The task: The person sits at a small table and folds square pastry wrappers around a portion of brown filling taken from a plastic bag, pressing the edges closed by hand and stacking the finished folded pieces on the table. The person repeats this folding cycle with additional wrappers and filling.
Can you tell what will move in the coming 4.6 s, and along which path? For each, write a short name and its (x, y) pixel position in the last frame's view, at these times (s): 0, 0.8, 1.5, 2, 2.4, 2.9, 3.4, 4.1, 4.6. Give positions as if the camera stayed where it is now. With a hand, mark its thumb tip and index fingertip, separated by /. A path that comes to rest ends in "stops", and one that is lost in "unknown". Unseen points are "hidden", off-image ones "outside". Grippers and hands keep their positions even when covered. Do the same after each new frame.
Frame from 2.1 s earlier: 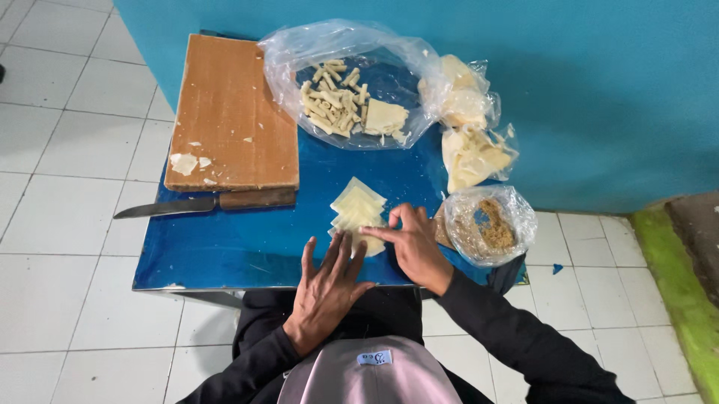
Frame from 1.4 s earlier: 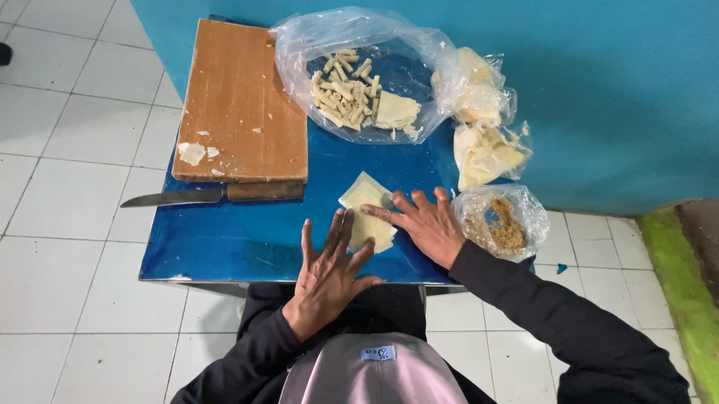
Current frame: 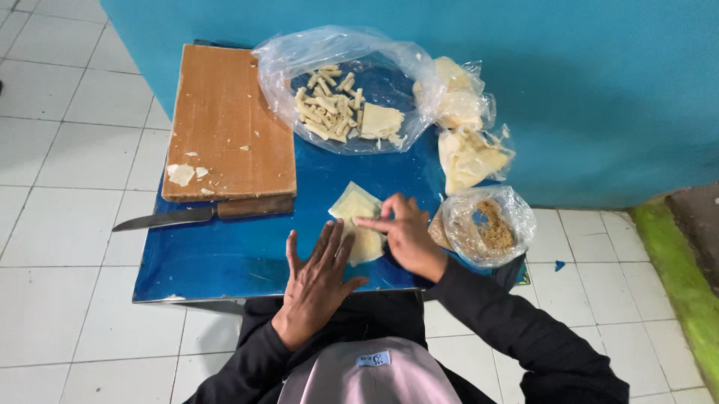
left hand: (363, 278)/(348, 235) (364, 273)/(349, 241) (367, 272)/(351, 241) (367, 271)/(350, 239) (361, 270)/(347, 238) (341, 255)/(331, 231) (338, 257)/(328, 248) (349, 269)/(350, 242) (344, 255)/(351, 238)
right hand: (396, 233)/(357, 223) (403, 198)/(352, 192) (390, 201)/(351, 187) (390, 217)/(360, 192) (396, 208)/(366, 194) (493, 238)/(488, 239) (473, 221)/(477, 224) (386, 256)/(353, 249) (396, 259)/(380, 251)

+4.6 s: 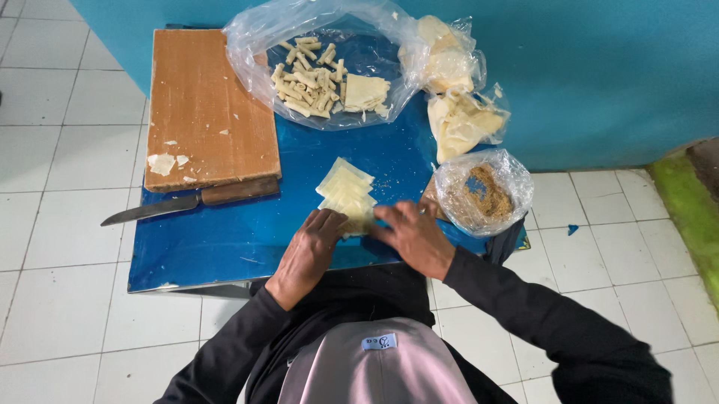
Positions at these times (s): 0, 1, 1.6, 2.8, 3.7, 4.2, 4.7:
square pastry wrapper: (353, 222) (352, 228) (352, 221) (351, 216) (357, 191) (370, 155) hidden
left hand: (340, 234)/(345, 216) (349, 249)/(350, 225) (341, 219)/(344, 218) (346, 216)/(344, 213) (347, 245)/(348, 221) (348, 243)/(350, 221) (342, 229)/(329, 220)
right hand: (395, 234)/(378, 228) (366, 234)/(364, 225) (358, 222)/(357, 219) (359, 223)/(358, 214) (378, 204)/(353, 186) (374, 153)/(371, 147) (484, 193)/(480, 189)

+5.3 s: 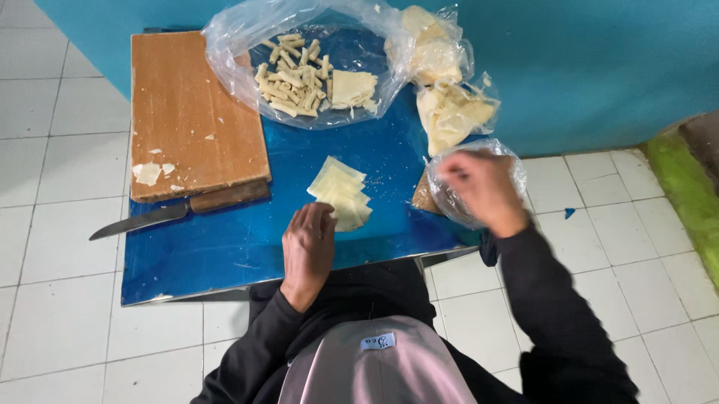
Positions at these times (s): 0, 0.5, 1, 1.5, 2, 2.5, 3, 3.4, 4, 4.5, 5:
square pastry wrapper: (346, 213) (346, 216) (350, 212) (353, 213) (352, 215) (347, 214) (345, 210) (343, 210) (342, 206) (333, 197) (344, 182)
left hand: (332, 217)/(328, 213) (339, 216)/(333, 202) (339, 223)/(339, 204) (342, 235)/(360, 208) (336, 236)/(352, 215) (335, 229)/(344, 214) (338, 213)/(339, 212) (342, 218)/(338, 216) (339, 212)/(339, 209) (332, 219)/(329, 201) (335, 223)/(320, 209)
right hand: (441, 176)/(442, 174) (361, 219)/(349, 212) (392, 227)/(370, 214) (377, 212)/(379, 211) (370, 215)/(364, 203) (359, 214)/(358, 208) (356, 218)/(351, 209) (354, 220)/(353, 209) (360, 215)/(351, 203) (362, 205)/(340, 179) (355, 189)/(342, 170)

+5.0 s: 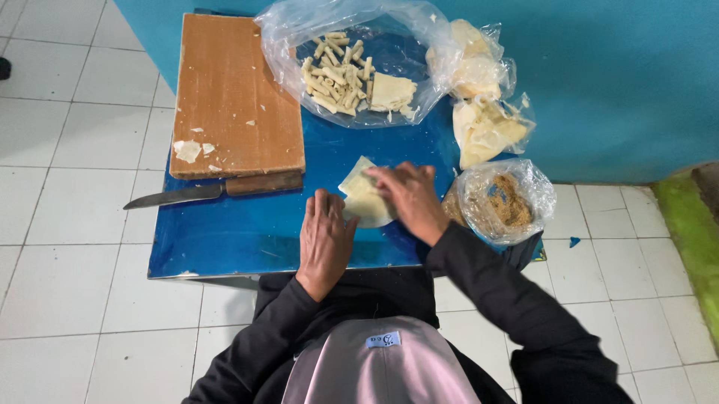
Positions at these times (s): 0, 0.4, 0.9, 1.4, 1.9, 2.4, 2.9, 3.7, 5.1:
square pastry wrapper: (370, 211) (370, 211) (370, 211) (370, 211) (372, 210) (377, 206) (373, 211) (372, 207) (363, 195)
left hand: (355, 222)/(342, 206) (354, 221)/(343, 209) (345, 216)/(336, 206) (349, 204)/(349, 200) (358, 229)/(356, 202) (355, 216)/(357, 195) (357, 220)/(365, 213) (363, 217)/(359, 209) (354, 209)/(351, 189)
right hand: (377, 192)/(368, 172) (483, 132)/(480, 130) (493, 198)/(485, 193) (407, 202)/(407, 195) (397, 225)/(372, 211) (410, 237)/(390, 221) (381, 222)/(374, 211) (369, 211)/(371, 203) (382, 192)/(365, 168)

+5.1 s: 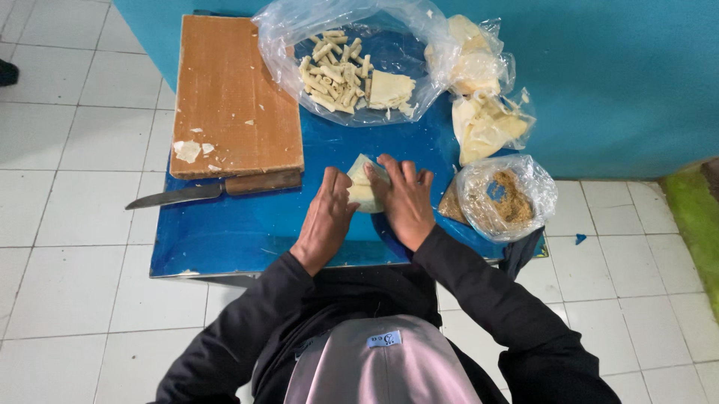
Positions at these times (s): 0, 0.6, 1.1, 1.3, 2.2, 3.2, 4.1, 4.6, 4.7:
square pastry wrapper: (362, 193) (385, 120) hidden hidden hidden hidden hidden hidden hidden
square pastry wrapper: (366, 206) (366, 206) (366, 206) (366, 206) (366, 197) (374, 189) stops
left hand: (355, 208)/(351, 188) (355, 209)/(344, 196) (354, 201)/(351, 201) (355, 199)/(354, 194) (357, 200)/(355, 187) (359, 203)/(365, 194) stops
right hand: (383, 190)/(365, 166) (388, 124)/(386, 111) (509, 187)/(495, 176) (500, 178)/(488, 170) (366, 193)/(366, 190) (390, 213)/(390, 192) (379, 202)/(381, 198) (371, 205)/(374, 197) (373, 201)/(373, 193)

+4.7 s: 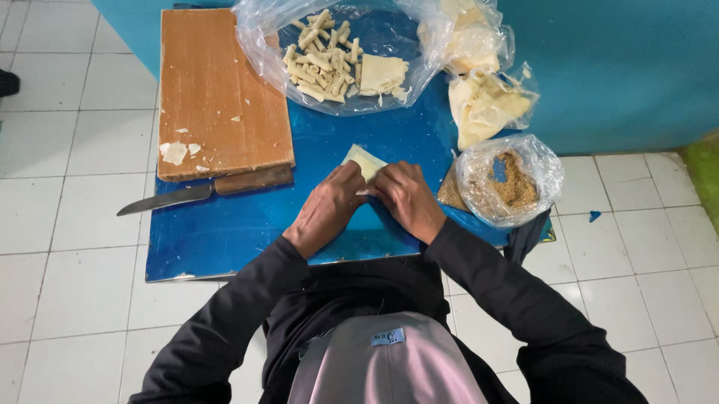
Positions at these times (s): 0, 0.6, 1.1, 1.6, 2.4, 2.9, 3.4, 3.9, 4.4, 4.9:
square pastry wrapper: (367, 183) (368, 182) (367, 182) (361, 180) (373, 145) hidden hidden hidden hidden hidden
left hand: (365, 196)/(361, 189) (364, 191)/(362, 186) (360, 192)/(364, 181) (353, 185)/(353, 176) (341, 205)/(352, 183) (351, 194)/(340, 184) (348, 186)/(346, 181) (346, 185)/(340, 172) (344, 182)/(341, 175) (352, 182)/(350, 165)
right hand: (373, 191)/(372, 182) (372, 187)/(375, 180) (379, 188)/(373, 178) (381, 193)/(370, 174) (377, 144)/(370, 142) (509, 191)/(502, 184) (504, 177)/(506, 174) (361, 179)/(364, 176) (411, 186)/(387, 175) (379, 178)/(385, 175)

